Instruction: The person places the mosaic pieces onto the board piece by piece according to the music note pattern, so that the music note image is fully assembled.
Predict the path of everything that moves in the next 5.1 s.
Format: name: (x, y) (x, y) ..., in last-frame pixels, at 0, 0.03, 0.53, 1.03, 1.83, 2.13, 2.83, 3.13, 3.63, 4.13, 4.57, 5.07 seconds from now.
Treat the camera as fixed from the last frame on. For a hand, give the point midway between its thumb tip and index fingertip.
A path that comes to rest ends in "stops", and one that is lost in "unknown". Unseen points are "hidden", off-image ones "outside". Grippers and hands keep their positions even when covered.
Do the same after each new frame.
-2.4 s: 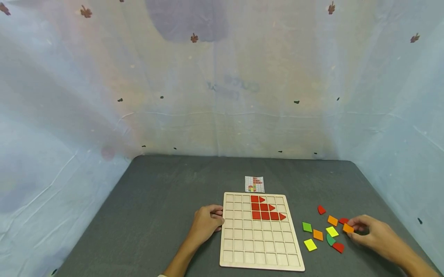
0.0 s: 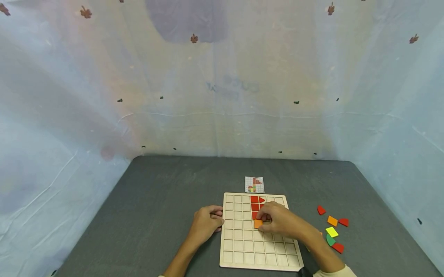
light green square tile: (307, 227) (307, 227) (307, 227) (307, 227) (307, 227) (307, 227) (307, 227) (306, 227) (306, 225) (298, 222) (283, 222) (265, 227)
right hand: (256, 226) (256, 226) (254, 226) (256, 223) (294, 211) (302, 213) (305, 228) (304, 230) (304, 229) (295, 226) (280, 226) (263, 231)

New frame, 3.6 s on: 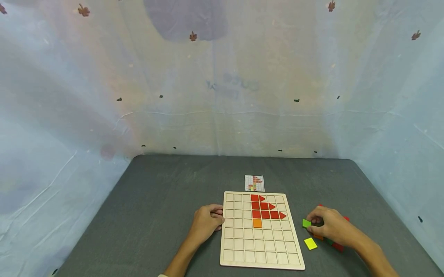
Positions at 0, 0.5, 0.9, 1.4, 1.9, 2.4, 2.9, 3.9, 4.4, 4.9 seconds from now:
light green square tile: (307, 223) (298, 221) (283, 220) (265, 226) (259, 229) (260, 232) stops
right hand: (304, 228) (295, 224) (280, 225) (263, 230) (258, 233) (259, 234) (257, 236) (291, 218) (310, 226) (318, 236)

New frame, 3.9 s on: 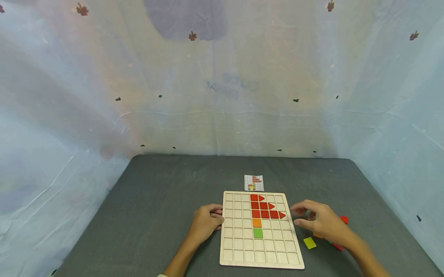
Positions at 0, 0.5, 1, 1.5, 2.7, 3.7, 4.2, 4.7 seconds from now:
orange square tile: (317, 235) (317, 235) (317, 232) (316, 231) (284, 228) (262, 240) (260, 242) (259, 243)
right hand: (290, 217) (309, 225) (317, 235) (316, 235) (283, 232) (261, 243) (259, 245) (258, 247)

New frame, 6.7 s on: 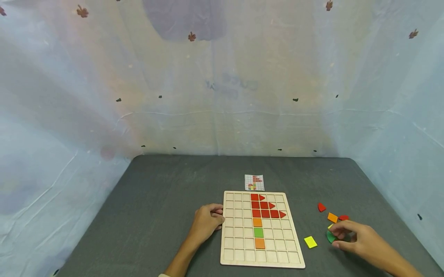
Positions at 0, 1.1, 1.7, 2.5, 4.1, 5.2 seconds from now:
red quarter-circle tile: hidden (337, 253) (333, 251) (302, 239) (260, 255) (260, 255)
right hand: (331, 240) (338, 255) (330, 252) (297, 241) (256, 257) (256, 253)

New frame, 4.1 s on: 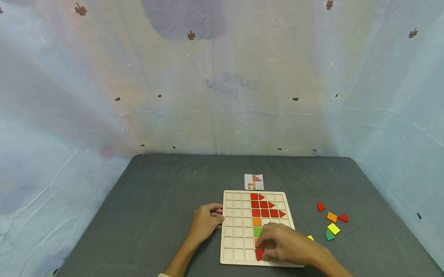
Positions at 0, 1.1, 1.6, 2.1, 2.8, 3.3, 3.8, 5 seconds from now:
yellow square tile: (334, 229) (334, 229) (334, 229) (334, 229) (334, 229) (337, 233) (337, 233) (293, 224)
right hand: (256, 257) (255, 252) (264, 242) (290, 228) (326, 225) (333, 232) (334, 237) (290, 228)

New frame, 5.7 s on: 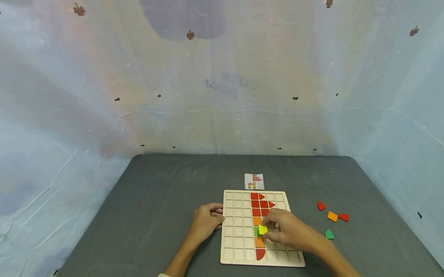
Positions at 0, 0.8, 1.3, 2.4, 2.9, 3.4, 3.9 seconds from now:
yellow square tile: (263, 229) (249, 240) stops
right hand: (260, 234) (246, 245) (247, 245) (280, 228) (301, 234) (309, 246) (310, 247)

